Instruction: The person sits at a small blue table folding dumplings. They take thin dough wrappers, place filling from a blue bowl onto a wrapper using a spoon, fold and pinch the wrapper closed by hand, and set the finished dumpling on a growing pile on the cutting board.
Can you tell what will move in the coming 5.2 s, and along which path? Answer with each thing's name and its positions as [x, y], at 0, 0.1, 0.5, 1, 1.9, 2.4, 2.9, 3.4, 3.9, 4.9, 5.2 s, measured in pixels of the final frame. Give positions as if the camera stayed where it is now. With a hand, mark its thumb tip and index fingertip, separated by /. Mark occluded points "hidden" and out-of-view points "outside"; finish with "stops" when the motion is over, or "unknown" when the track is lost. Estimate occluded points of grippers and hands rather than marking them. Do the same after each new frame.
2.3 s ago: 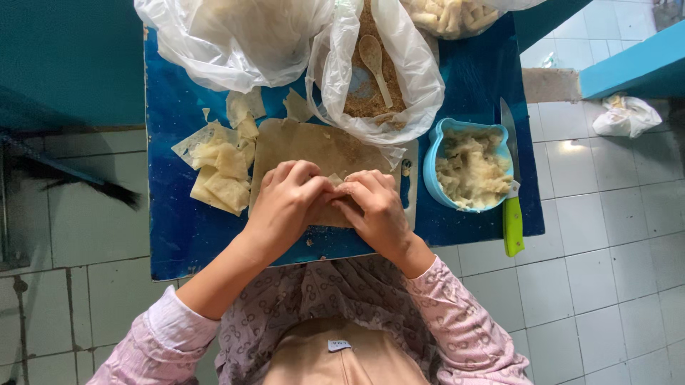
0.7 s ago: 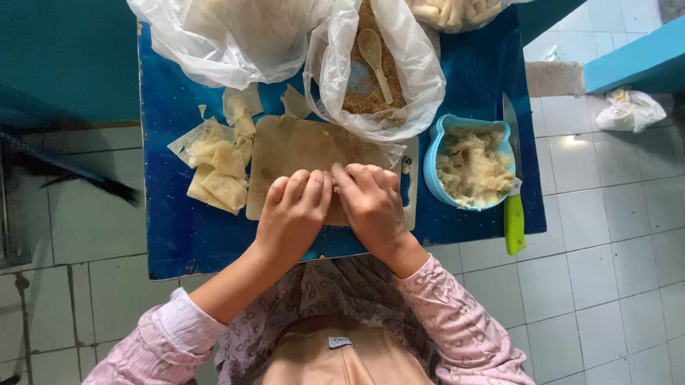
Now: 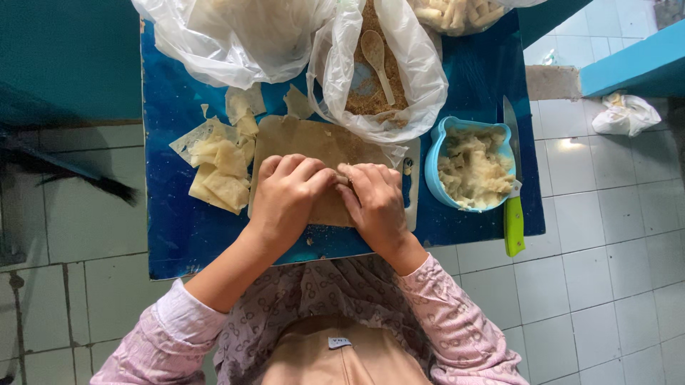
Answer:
small rolled dumpling: [339, 178] [336, 179] [330, 168] [330, 160] hidden hidden hidden hidden hidden hidden hidden
thin dough wrapper: hidden hidden hidden hidden hidden [213, 149] [224, 146] [235, 148] [347, 183] [330, 222] [327, 214]
left hand: [318, 187]/[329, 175] [319, 189]/[329, 173] [309, 175]/[319, 128] [254, 151]/[220, 115] [148, 147]/[139, 131] [141, 150]/[137, 138] [198, 144]/[207, 129] [244, 173]/[232, 147] [210, 188]/[213, 179] [316, 223]/[319, 211] [312, 215]/[315, 203]
right hand: [341, 187]/[342, 174] [342, 186]/[343, 174] [338, 177]/[334, 159] [337, 164]/[333, 150] [213, 153]/[215, 134] [222, 157]/[230, 153] [250, 135]/[242, 128] [251, 150]/[247, 147] [372, 172]/[366, 166] [354, 207]/[332, 191] [343, 220]/[341, 211]

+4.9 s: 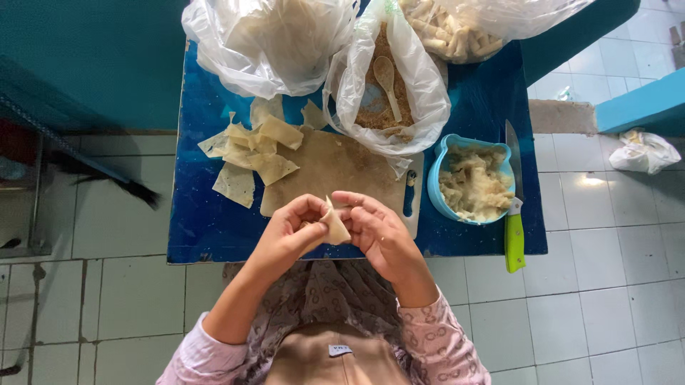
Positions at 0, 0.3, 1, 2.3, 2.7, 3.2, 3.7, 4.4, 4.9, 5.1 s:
thin dough wrapper: [335, 225] [333, 216] [329, 172] stops
thin dough wrapper: hidden hidden hidden [323, 182] [322, 186] [324, 207] [331, 215] [324, 208] [330, 212] [325, 208]
left hand: [323, 226]/[327, 216] [319, 217]/[323, 207] [315, 169]/[305, 158] [314, 203]/[309, 167] [310, 196]/[318, 179] [318, 227]/[307, 203] [315, 216]/[319, 206] [300, 205]/[303, 198] [315, 221]/[314, 207] [319, 221]/[316, 212]
right hand: [358, 212]/[339, 197] [348, 224]/[347, 216] [340, 177]/[350, 165] [320, 198]/[321, 196] [327, 198]/[321, 198] [343, 201]/[337, 202] [345, 206]/[341, 204] [343, 204]/[344, 183] [350, 206]/[340, 195] [343, 218]/[341, 192]

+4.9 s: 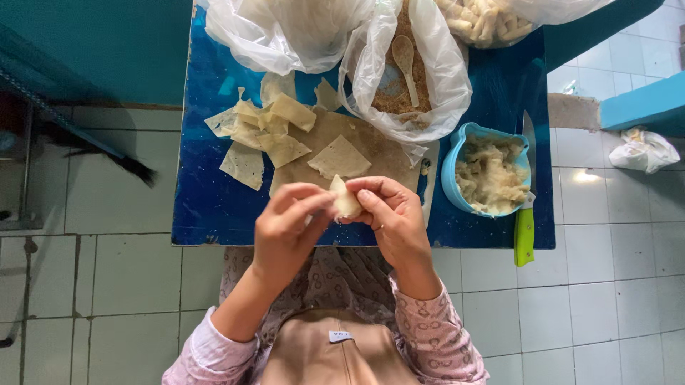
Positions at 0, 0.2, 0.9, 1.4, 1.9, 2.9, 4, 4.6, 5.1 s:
thin dough wrapper: [344, 200] [338, 195] [331, 207] [328, 208] [333, 209] [332, 211] [351, 211] [353, 214] [340, 170]
left hand: [328, 208]/[329, 194] [332, 209]/[328, 199] [318, 212]/[328, 208] [323, 214]/[326, 206] [321, 210]/[330, 208] [323, 209]/[327, 206] [336, 221]/[336, 216] [337, 216]/[345, 183] [327, 169]/[320, 154]
right hand: [363, 195]/[353, 182] [356, 207]/[354, 179] [342, 209]/[340, 206] [336, 212]/[337, 204] [343, 207]/[341, 205] [342, 202]/[340, 202] [372, 214]/[369, 191] [364, 201]/[357, 199] [362, 170]/[362, 164]

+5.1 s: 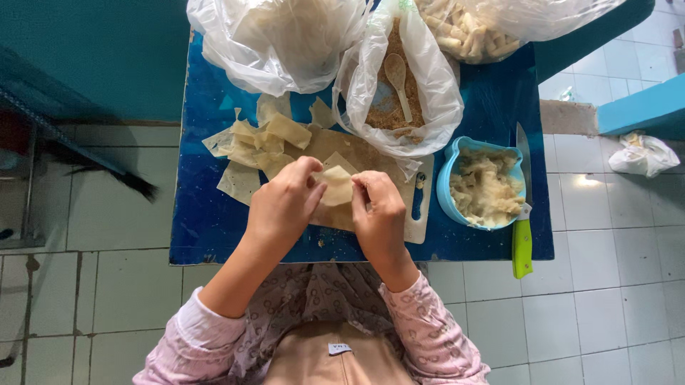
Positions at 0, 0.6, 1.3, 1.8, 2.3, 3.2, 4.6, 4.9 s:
thin dough wrapper: hidden hidden [291, 219] [309, 228] [328, 226] [300, 209] [341, 213] [336, 198]
left hand: [323, 185]/[316, 170] [322, 190]/[311, 174] [285, 197]/[294, 168] [299, 205]/[312, 197] [320, 222]/[323, 194] [283, 210]/[284, 198] [326, 217]/[323, 211] [327, 201]/[318, 187]
right hand: [357, 185]/[357, 179] [340, 182]/[344, 169] [317, 220]/[307, 209] [327, 219]/[324, 200] [341, 216]/[342, 211] [337, 195]/[335, 188] [358, 206]/[358, 201] [353, 192]/[356, 187]

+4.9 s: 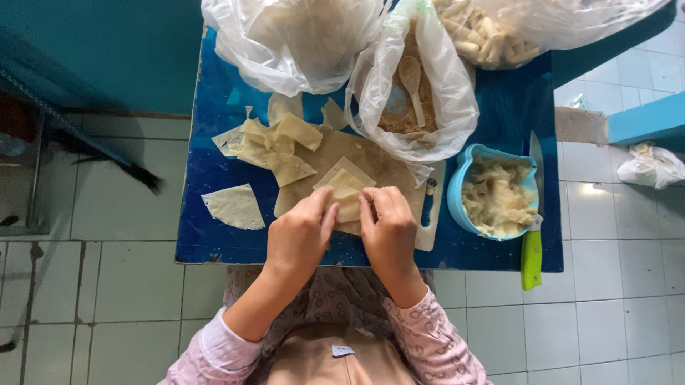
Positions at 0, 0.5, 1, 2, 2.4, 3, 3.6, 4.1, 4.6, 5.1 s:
thin dough wrapper: hidden hidden hidden hidden hidden [381, 251] [376, 252] [372, 252] [342, 264] [348, 218]
folded dough wrappers: [300, 132] [289, 129] [310, 136] [315, 175] [326, 198] [355, 248] [355, 250] [336, 250] [322, 234] [316, 199]
left hand: [336, 206]/[328, 192] [260, 146]/[247, 111] [302, 153]/[293, 131] [307, 184]/[319, 169] [309, 217]/[319, 194] [341, 248]/[351, 231] [336, 268]/[346, 252] [313, 248]/[331, 245] [304, 237]/[319, 236] [303, 198]/[315, 197]
right hand: [363, 198]/[366, 193] [302, 154]/[306, 140] [321, 128]/[317, 128] [321, 175]/[316, 177] [329, 220]/[331, 211] [400, 256]/[393, 251] [374, 260]/[367, 256] [351, 280]/[357, 271] [355, 252]/[354, 244] [364, 211]/[369, 204]

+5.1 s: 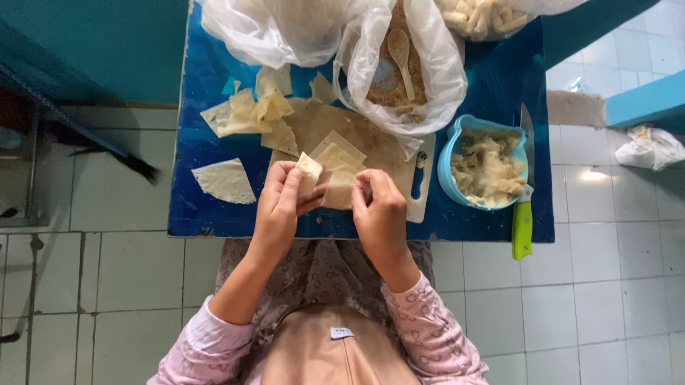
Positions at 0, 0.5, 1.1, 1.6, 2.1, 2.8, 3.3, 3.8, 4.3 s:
folded dough wrappers: [308, 173] [325, 211] [333, 232] [336, 225] [328, 232] [328, 243] [337, 234] [334, 244] [329, 243]
left hand: [295, 171]/[307, 171] [318, 217]/[325, 206] [326, 239]/[331, 227] [330, 245]/[333, 231] [322, 239]/[326, 228] [322, 246]/[323, 239] [322, 238]/[329, 226] [331, 249]/[323, 219] [325, 246]/[321, 220]
right hand: [356, 183]/[360, 176] [338, 212]/[334, 197] [343, 233]/[340, 223] [343, 232]/[346, 221] [335, 232]/[336, 224] [339, 240]/[339, 238] [350, 227]/[352, 220] [345, 236]/[339, 239] [343, 236]/[337, 235]

